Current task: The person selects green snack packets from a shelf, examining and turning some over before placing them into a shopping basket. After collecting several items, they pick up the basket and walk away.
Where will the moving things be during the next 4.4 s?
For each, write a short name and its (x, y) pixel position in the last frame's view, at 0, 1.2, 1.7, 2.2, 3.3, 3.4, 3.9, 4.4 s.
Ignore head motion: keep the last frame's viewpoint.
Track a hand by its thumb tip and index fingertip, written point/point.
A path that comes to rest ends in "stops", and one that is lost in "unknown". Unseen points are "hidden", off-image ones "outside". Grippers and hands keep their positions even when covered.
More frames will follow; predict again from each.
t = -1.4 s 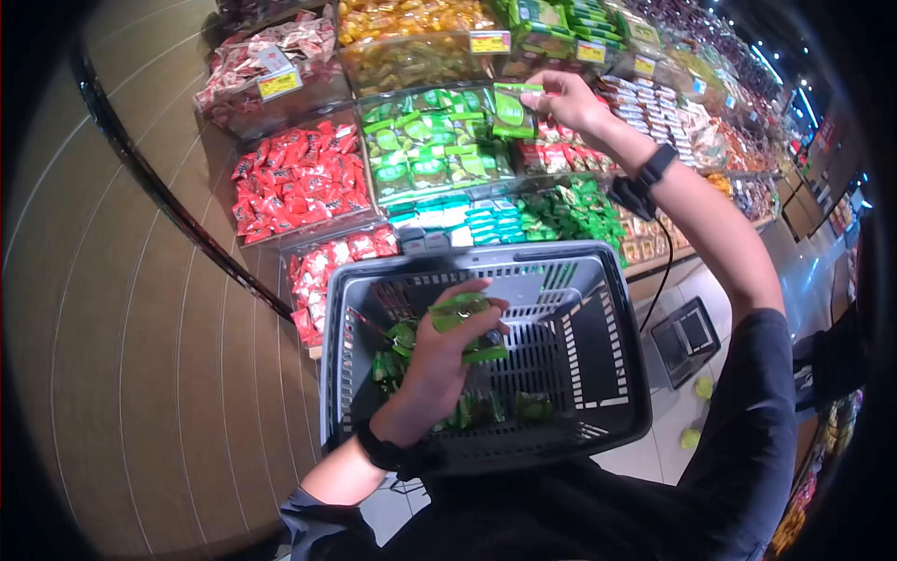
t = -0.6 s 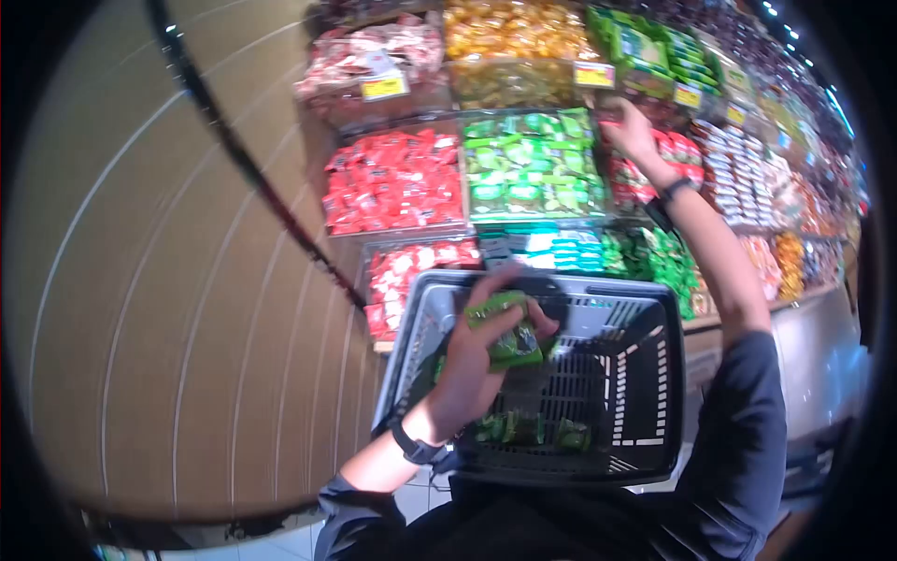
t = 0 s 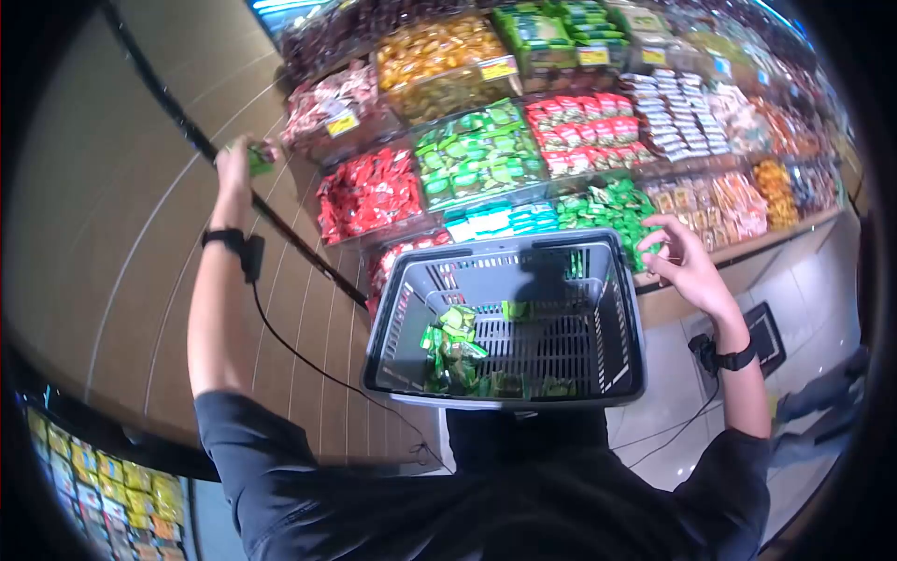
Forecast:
green snack packet: (259, 157) (495, 246) (501, 168) (472, 117) (465, 124) (463, 123) hidden hidden
left hand: (248, 135)/(261, 135) (488, 258)/(474, 263) (504, 266)/(509, 260) (516, 291)/(520, 282) (516, 287)/(525, 281) (517, 287)/(528, 281) (549, 382)/(552, 378) (537, 348)/(539, 341)
right hand: (647, 261)/(645, 229) (508, 233)/(511, 229) (520, 153)/(521, 154) (470, 109)/(474, 102) (482, 131)/(474, 118) (482, 124)/(471, 109) (499, 307)/(502, 292) (511, 330)/(497, 313)

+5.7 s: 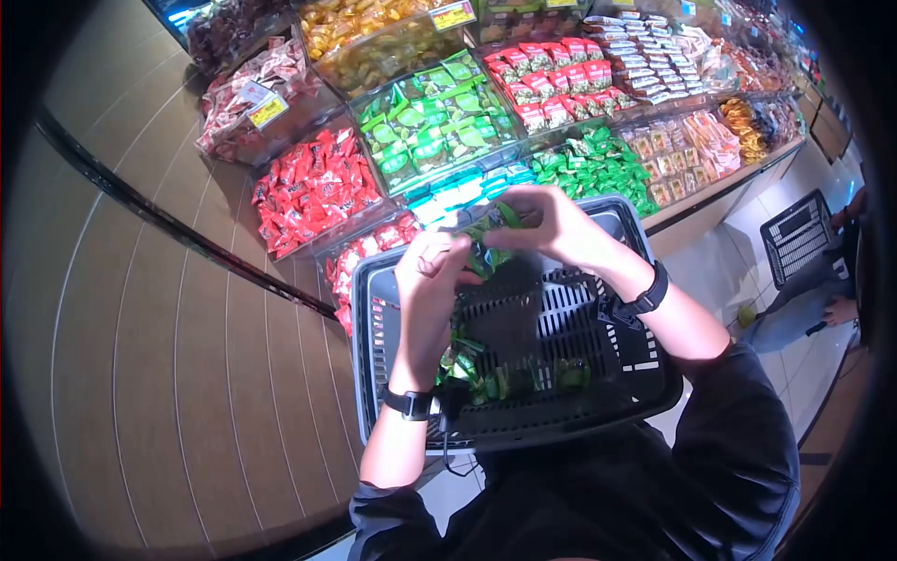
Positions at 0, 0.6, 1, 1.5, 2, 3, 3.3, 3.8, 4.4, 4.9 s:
green snack packet: (489, 241) (491, 234) (505, 243) (494, 234) (416, 75) (370, 112) (369, 111) hidden hidden hidden
left hand: (467, 243)/(463, 247) (458, 230)/(457, 238) (515, 262)/(485, 243) (512, 250)/(485, 231) (552, 294)/(559, 282) (574, 331)/(580, 315) (573, 321)/(578, 309) (603, 384)/(606, 384) (573, 338)/(579, 335) (551, 309)/(559, 308)
right hand: (489, 247)/(491, 228) (506, 202)/(511, 207) (517, 206)/(520, 214) (507, 205)/(504, 223) (402, 73)/(409, 67) (370, 111)/(369, 104) (370, 110)/(368, 107) (470, 295)/(453, 280) (438, 334)/(454, 298) (441, 318)/(460, 285)

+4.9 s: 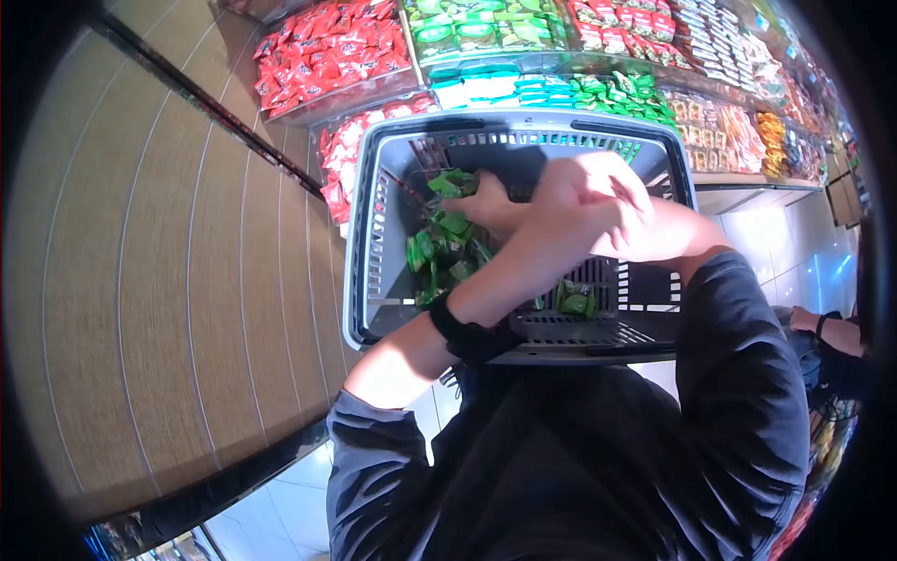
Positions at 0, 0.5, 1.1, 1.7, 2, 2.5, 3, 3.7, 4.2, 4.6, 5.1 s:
green snack packet: hidden (576, 92) (595, 114) (581, 107) (567, 124) (574, 115) (564, 108) outside outside outside hidden
green snack packet: (451, 188) (550, 150) (541, 159) (506, 103) (525, 97) (505, 111) (498, 119) (583, 162) (575, 153) (514, 114) (490, 128)
left hand: (627, 205)/(635, 207) (509, 90)/(530, 87) (546, 134)/(549, 116) (520, 128)/(516, 106) (553, 126)/(528, 101) (544, 137)/(512, 93) (537, 136)/(505, 95) (613, 187)/(593, 134) (607, 163)/(588, 124) (534, 116)/(527, 88) (516, 130)/(505, 101)
right hand: (448, 208)/(473, 179) (577, 106)/(551, 96) (607, 104)/(616, 116) (589, 117)/(583, 133) (577, 133)/(566, 149) (565, 139)/(558, 144) (570, 113)/(559, 115) outside outside (589, 24)/(585, 26) (703, 32)/(702, 41)

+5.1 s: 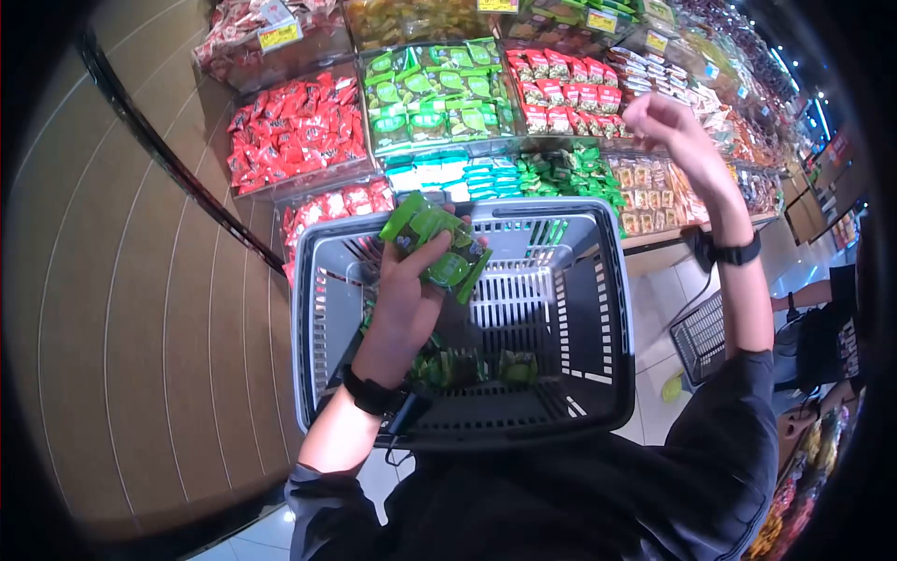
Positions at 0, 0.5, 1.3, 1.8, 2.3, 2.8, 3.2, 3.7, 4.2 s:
green snack packet: (460, 266) (451, 248) (516, 215) (519, 229) (533, 209) (512, 104) (502, 117) stops
green snack packet: hidden hidden hidden hidden (506, 272) (530, 280) (523, 278) stops
green snack packet: (423, 233) (414, 206) (476, 247) (491, 264) (495, 259) (522, 272) (516, 271) (518, 273) (510, 259)
left hand: (445, 235)/(438, 206) (424, 198)/(423, 183) (512, 260)/(487, 219) (516, 262)/(504, 235) (524, 262)/(511, 240) (546, 285)/(536, 254) (541, 284)/(531, 251) (542, 286)/(532, 254) (512, 261)/(520, 237)
right hand: (631, 114)/(630, 123) (460, 254)/(451, 252) (531, 191)/(516, 203) (521, 210)/(509, 204) (556, 176)/(540, 173) (509, 89)/(507, 90) (503, 116)/(501, 101) (503, 130)/(498, 110) (519, 129)/(498, 116)

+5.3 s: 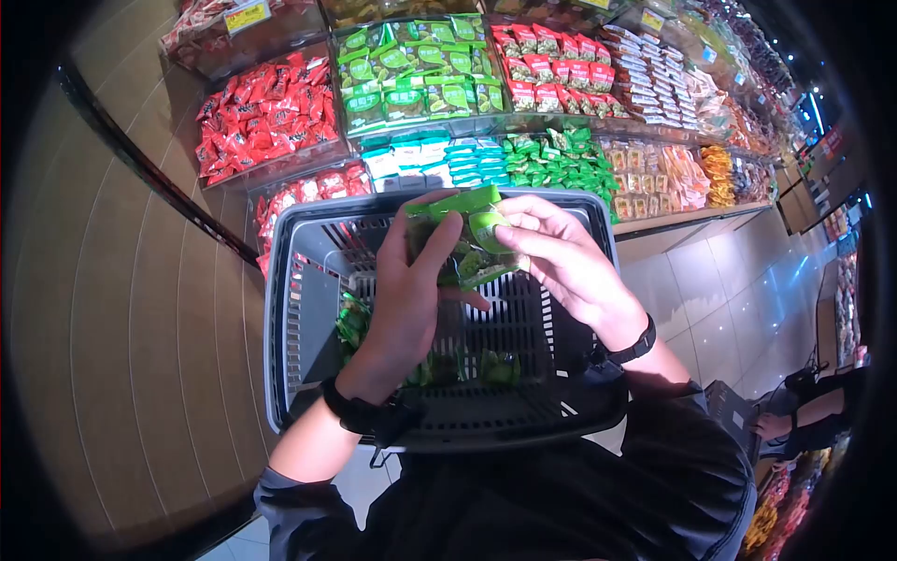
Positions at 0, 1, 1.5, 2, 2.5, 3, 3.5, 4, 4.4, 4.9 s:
green snack packet: (479, 241) (517, 56) (479, 59) (474, 61) (488, 42) hidden hidden hidden hidden hidden
green snack packet: (442, 236) (481, 252) (474, 260) (495, 259) (473, 254) (487, 260) (513, 245) (533, 261) (483, 250) (519, 160)
left hand: (452, 218)/(452, 195) (488, 229)/(501, 218) (482, 237)/(496, 226) (503, 236)/(514, 228) (460, 224)/(487, 209) (484, 239)/(496, 237) (485, 239)/(531, 265) (528, 266)/(543, 275) (468, 220)/(488, 228) (453, 216)/(487, 227)
right hand: (507, 234)/(493, 213) (525, 49)/(535, 54) (490, 51)/(497, 32) (489, 67)/(464, 49) (560, 104)/(543, 69) (511, 230)/(505, 243) (529, 239)/(528, 229) (546, 200)/(551, 239) (510, 259)/(520, 264) (532, 159)/(528, 155)

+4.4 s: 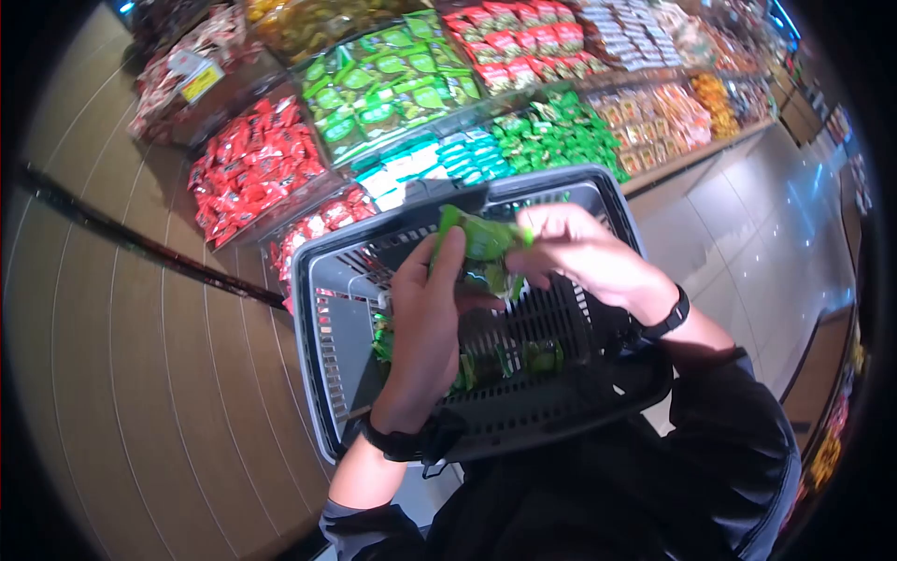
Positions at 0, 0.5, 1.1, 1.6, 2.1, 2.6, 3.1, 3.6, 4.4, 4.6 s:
green snack packet: (485, 252) (494, 153) (386, 31) (364, 44) (345, 50) hidden hidden hidden hidden hidden
left hand: (456, 230)/(481, 231) (440, 230)/(481, 230) (531, 290)/(535, 272) (522, 290)/(524, 259) (533, 281)/(526, 269) (605, 483)/(622, 447) (406, 431)/(397, 419) (474, 457)/(458, 447) (488, 464)/(487, 457) (482, 453)/(476, 441)
right hand: (511, 258)/(522, 260) (505, 150)/(501, 146) (383, 28)/(393, 28) (364, 48)/(382, 39) (374, 25)/(380, 6) (488, 266)/(477, 251) (541, 327)/(529, 310) (525, 425)/(485, 405) (540, 421)/(509, 403) (531, 426)/(497, 408)

